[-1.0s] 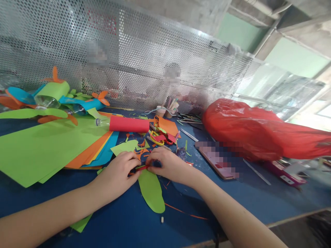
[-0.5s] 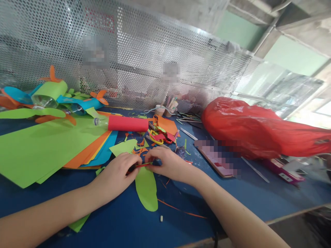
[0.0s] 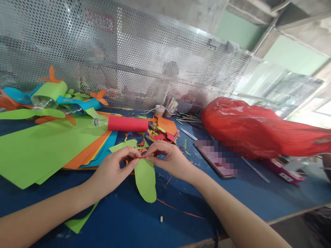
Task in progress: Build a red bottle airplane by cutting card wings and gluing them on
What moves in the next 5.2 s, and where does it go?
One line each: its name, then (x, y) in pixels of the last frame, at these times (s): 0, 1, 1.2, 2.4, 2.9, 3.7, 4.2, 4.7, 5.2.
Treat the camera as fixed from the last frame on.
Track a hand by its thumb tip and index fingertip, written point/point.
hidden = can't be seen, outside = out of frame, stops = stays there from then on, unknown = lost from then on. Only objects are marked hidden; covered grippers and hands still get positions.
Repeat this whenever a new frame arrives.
green card wing with red strip: (146, 179) (142, 178) (143, 176) (145, 169) (144, 163) (145, 163) (143, 167) stops
blue hot glue gun: hidden hidden hidden hidden (179, 160) (185, 165) (161, 168) stops
left hand: (138, 159)/(140, 158) (139, 156)/(140, 154) (138, 155)/(139, 152) (137, 153)/(139, 150) (137, 152)/(139, 147) (136, 153)/(139, 147) (138, 156)/(140, 148) stops
right hand: (147, 158)/(145, 158) (145, 158)/(148, 153) (145, 158)/(146, 150) (153, 144)/(152, 144) (180, 168)/(185, 165) (171, 165)/(171, 178) (148, 172)/(142, 159) (148, 171)/(141, 160) (150, 171)/(144, 162)

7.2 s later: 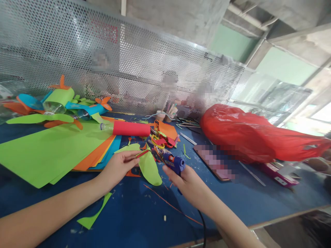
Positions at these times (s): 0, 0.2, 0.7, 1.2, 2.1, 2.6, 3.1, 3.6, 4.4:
green card wing with red strip: (149, 167) (150, 167) (149, 168) (150, 171) (151, 173) (152, 177) (151, 180) (148, 181) (143, 180)
blue hot glue gun: (174, 164) (176, 163) (180, 162) (183, 173) hidden hidden hidden hidden hidden
left hand: (142, 159)/(144, 152) (142, 159)/(145, 152) (141, 158)/(140, 152) (143, 155)/(144, 149) (142, 156)/(145, 153) (143, 160)/(147, 155) (144, 163)/(148, 161) (143, 162)/(144, 161) (139, 160)/(144, 159)
right hand: (163, 166)/(163, 174) (165, 165)/(170, 177) (180, 170)/(183, 167) (154, 155)/(152, 143) (152, 157)/(147, 152) (151, 152)/(150, 154) (150, 160)/(150, 159) (148, 161)/(146, 159) (148, 161)/(144, 159)

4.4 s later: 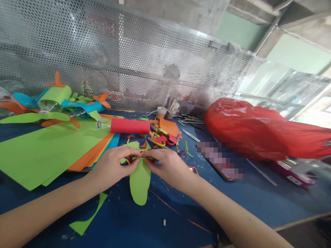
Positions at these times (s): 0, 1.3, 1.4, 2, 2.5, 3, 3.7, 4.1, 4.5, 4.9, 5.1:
green card wing with red strip: (140, 181) (137, 178) (137, 178) (142, 174) (142, 174) (143, 177) (141, 175) (142, 176) (142, 178) (143, 175) (143, 174)
left hand: (136, 160)/(142, 158) (138, 154)/(142, 154) (138, 154)/(142, 153) (138, 153)/(142, 151) (139, 154)/(141, 153) (140, 157)/(142, 156) (140, 156)/(138, 156) (140, 158)/(140, 155) (140, 160)/(141, 159) (140, 154)/(142, 155) (141, 158)/(142, 155)

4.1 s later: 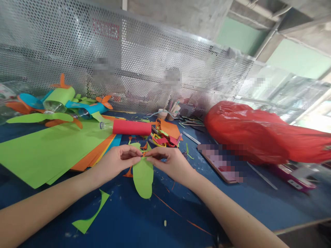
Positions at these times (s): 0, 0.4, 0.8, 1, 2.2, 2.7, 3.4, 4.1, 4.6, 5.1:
green card wing with red strip: (143, 177) (144, 178) (144, 176) (145, 175) (151, 155) (151, 159) (153, 174) (146, 157) (144, 147) (144, 150)
left hand: (142, 159)/(142, 157) (141, 161)/(142, 160) (142, 155)/(144, 156) (142, 159)/(143, 156) (142, 153)/(146, 149) (143, 159)/(148, 156) (142, 162)/(143, 160) (138, 152)/(135, 150) (138, 152)/(139, 146) (132, 144)/(134, 141)
right hand: (149, 159)/(144, 157) (148, 159)/(145, 158) (148, 159)/(145, 158) (147, 159)/(144, 155) (151, 150)/(154, 150) (151, 152)/(152, 148) (149, 159)/(147, 158) (168, 146)/(166, 147) (160, 160)/(155, 160) (166, 154)/(159, 150)

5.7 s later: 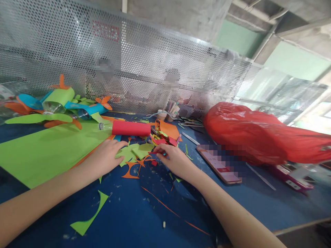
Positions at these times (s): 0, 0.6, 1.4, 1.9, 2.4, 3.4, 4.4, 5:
green card wing: (127, 153) (126, 148) (141, 153) (153, 137) (151, 143) (144, 199) (145, 206) (146, 207)
blue hot glue gun: (183, 176) (183, 176) (183, 176) (183, 176) (183, 176) (183, 176) (183, 176) (181, 169)
small red card strip: (153, 152) (154, 152) (150, 151) (163, 139) (163, 141) (143, 170) (145, 178) (144, 179)
left hand: (123, 155)/(128, 146) (124, 142)/(126, 142) (135, 151)/(137, 152) (127, 142)/(129, 151) (143, 160)/(135, 143) (136, 176)/(142, 163) (141, 178)/(140, 181) (140, 178)/(140, 183)
right hand: (160, 154)/(154, 154) (160, 154)/(154, 153) (153, 153)/(150, 155) (165, 140)/(164, 140) (164, 143)/(163, 143) (149, 173)/(144, 171) (167, 161)/(169, 162) (185, 177)/(185, 171)

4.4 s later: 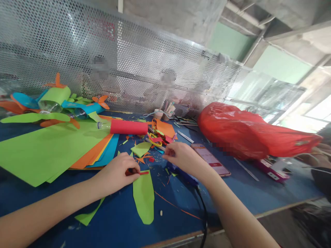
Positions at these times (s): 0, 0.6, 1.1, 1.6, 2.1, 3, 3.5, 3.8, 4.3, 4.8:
blue hot glue gun: (178, 172) (176, 163) (177, 166) (173, 173) (156, 178) (156, 175) (154, 175) (161, 171) (162, 170) (168, 167)
small red card strip: (143, 173) (143, 174) (139, 161) (137, 157) stops
left hand: (139, 173)/(139, 176) (139, 173)/(138, 178) (137, 165)/(136, 169) (135, 160)/(135, 163) stops
right hand: (164, 157)/(165, 158) (179, 171)/(180, 167) (171, 174)/(169, 179) (165, 177)/(171, 192) (151, 183)/(164, 199) (153, 182)/(167, 197) (150, 183)/(167, 198) (156, 178)/(172, 195) (157, 176)/(174, 193) (163, 172)/(175, 188)

